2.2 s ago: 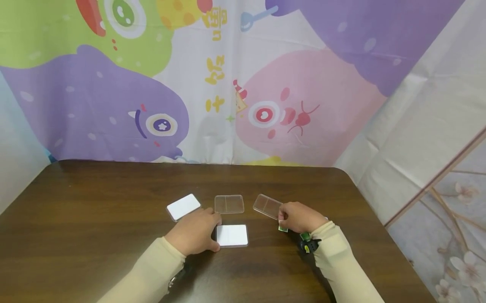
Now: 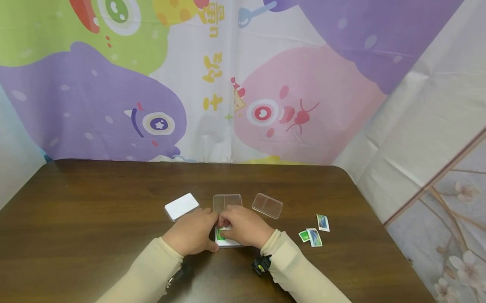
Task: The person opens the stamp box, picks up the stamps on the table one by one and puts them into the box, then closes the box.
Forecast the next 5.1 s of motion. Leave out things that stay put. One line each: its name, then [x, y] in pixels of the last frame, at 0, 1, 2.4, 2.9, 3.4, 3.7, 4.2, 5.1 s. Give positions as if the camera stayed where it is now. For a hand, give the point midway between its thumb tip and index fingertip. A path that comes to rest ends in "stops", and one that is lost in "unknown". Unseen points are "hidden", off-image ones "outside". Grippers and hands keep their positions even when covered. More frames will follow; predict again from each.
small green stamp: [304, 236] [304, 236] [304, 236] [304, 236] [304, 236] [303, 235] [297, 227] [290, 220]
right hand: [220, 228] [221, 230] [291, 217] [296, 221] [296, 221] [296, 225] [290, 218] [285, 215]

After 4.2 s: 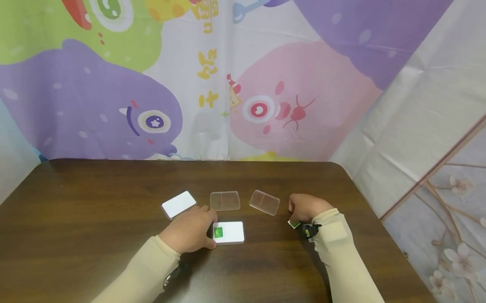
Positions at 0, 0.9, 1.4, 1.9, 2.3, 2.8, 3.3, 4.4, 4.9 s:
small green stamp: [294, 223] [287, 216] [285, 216] [286, 215] [286, 216] [286, 215] [287, 214] [279, 196] [259, 202]
right hand: [287, 215] [282, 211] [283, 214] [281, 211] [281, 212] [281, 211] [282, 209] [276, 193] [255, 196]

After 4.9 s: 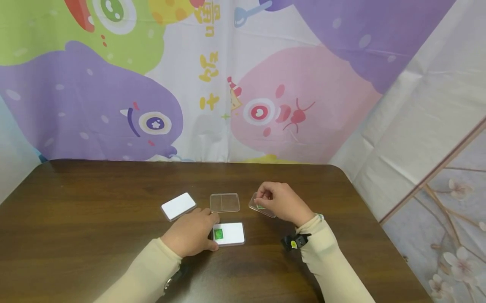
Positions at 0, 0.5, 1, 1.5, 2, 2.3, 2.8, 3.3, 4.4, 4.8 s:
small green stamp: [259, 204] [244, 217] [234, 232] stops
right hand: [254, 198] [242, 212] [233, 225] stops

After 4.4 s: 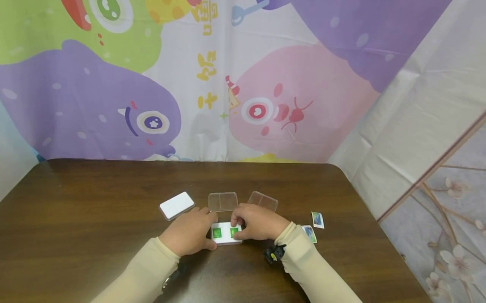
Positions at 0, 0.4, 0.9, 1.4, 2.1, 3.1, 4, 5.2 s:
white rectangular stamp box: [226, 233] [226, 233] [228, 233] [247, 220] [251, 209] stops
white rectangular stamp box: [176, 205] [176, 205] [176, 205] [176, 205] [176, 205] [180, 205] [186, 214] [219, 230]
clear plastic lid: [222, 201] [222, 201] [222, 201] [222, 201] [225, 195] [226, 190] stops
clear plastic lid: [263, 200] [263, 200] [263, 200] [265, 197] [267, 190] stops
small green stamp: [217, 232] [217, 232] [217, 232] [239, 218] [244, 207] [244, 202] stops
small green stamp: [235, 232] [234, 233] [235, 233] [254, 222] [259, 211] [259, 206] stops
left hand: [215, 232] [215, 232] [216, 231] [216, 230] [222, 217] [185, 209] [180, 217] [209, 228]
right hand: [232, 228] [232, 225] [233, 230] [250, 219] [253, 205] [258, 199] [295, 201] [304, 217]

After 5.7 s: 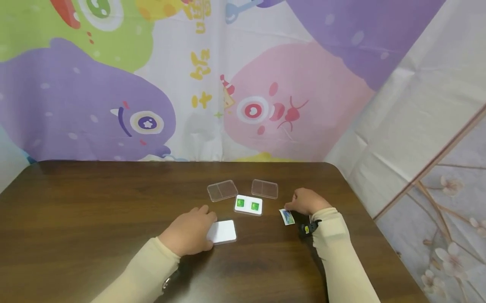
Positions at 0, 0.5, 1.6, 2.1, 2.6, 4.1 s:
blue landscape stamp: [287, 216] [286, 216] [282, 215] [281, 214] [281, 215] [239, 221]
right hand: [287, 204] [280, 210] [276, 210] [275, 211] [276, 212] [235, 216]

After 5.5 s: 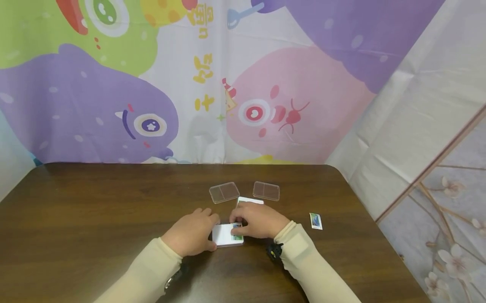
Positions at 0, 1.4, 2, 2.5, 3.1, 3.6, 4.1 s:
blue landscape stamp: [316, 221] [316, 221] hidden hidden [300, 217] [299, 216] [297, 218]
right hand: [231, 225] [232, 230] [274, 204] [293, 206] [281, 204] [291, 209] [289, 211]

